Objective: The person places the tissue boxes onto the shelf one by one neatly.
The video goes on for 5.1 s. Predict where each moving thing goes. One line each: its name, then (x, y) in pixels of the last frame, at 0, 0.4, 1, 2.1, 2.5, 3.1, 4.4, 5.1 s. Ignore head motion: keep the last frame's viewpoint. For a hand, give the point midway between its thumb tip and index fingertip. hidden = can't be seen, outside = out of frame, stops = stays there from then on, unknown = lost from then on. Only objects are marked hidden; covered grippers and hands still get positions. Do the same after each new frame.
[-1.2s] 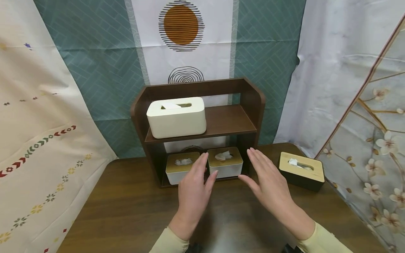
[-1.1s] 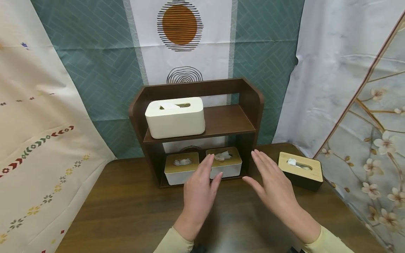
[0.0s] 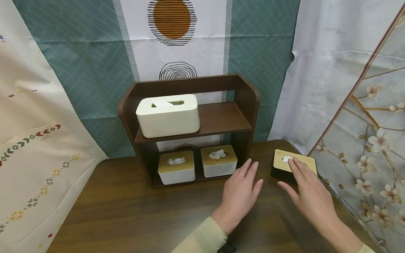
left hand: (259, 171) (272, 170) (279, 171) (282, 173) (281, 175) (279, 178) (278, 175) (274, 174)
right hand: (283, 172) (295, 172) (306, 176) (305, 180) (305, 181) (303, 185) (307, 180) (308, 181)

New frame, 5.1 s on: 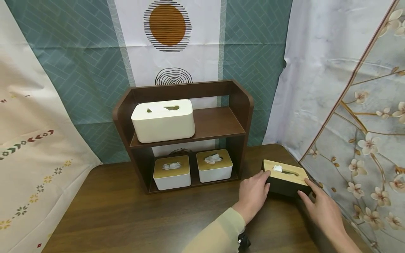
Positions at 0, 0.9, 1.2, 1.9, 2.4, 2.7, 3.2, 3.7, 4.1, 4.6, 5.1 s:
black tissue box with wooden lid: (285, 178) (279, 173) (277, 171) (266, 168) (255, 161) (246, 152) (234, 139) (225, 132) (223, 128) (221, 124) (221, 123)
left hand: (269, 178) (262, 177) (258, 177) (246, 176) (234, 172) (224, 165) (211, 151) (205, 142) (202, 136) (198, 134) (198, 144)
right hand: (301, 184) (298, 182) (297, 181) (288, 177) (277, 171) (269, 162) (255, 146) (246, 138) (242, 133) (241, 128) (242, 137)

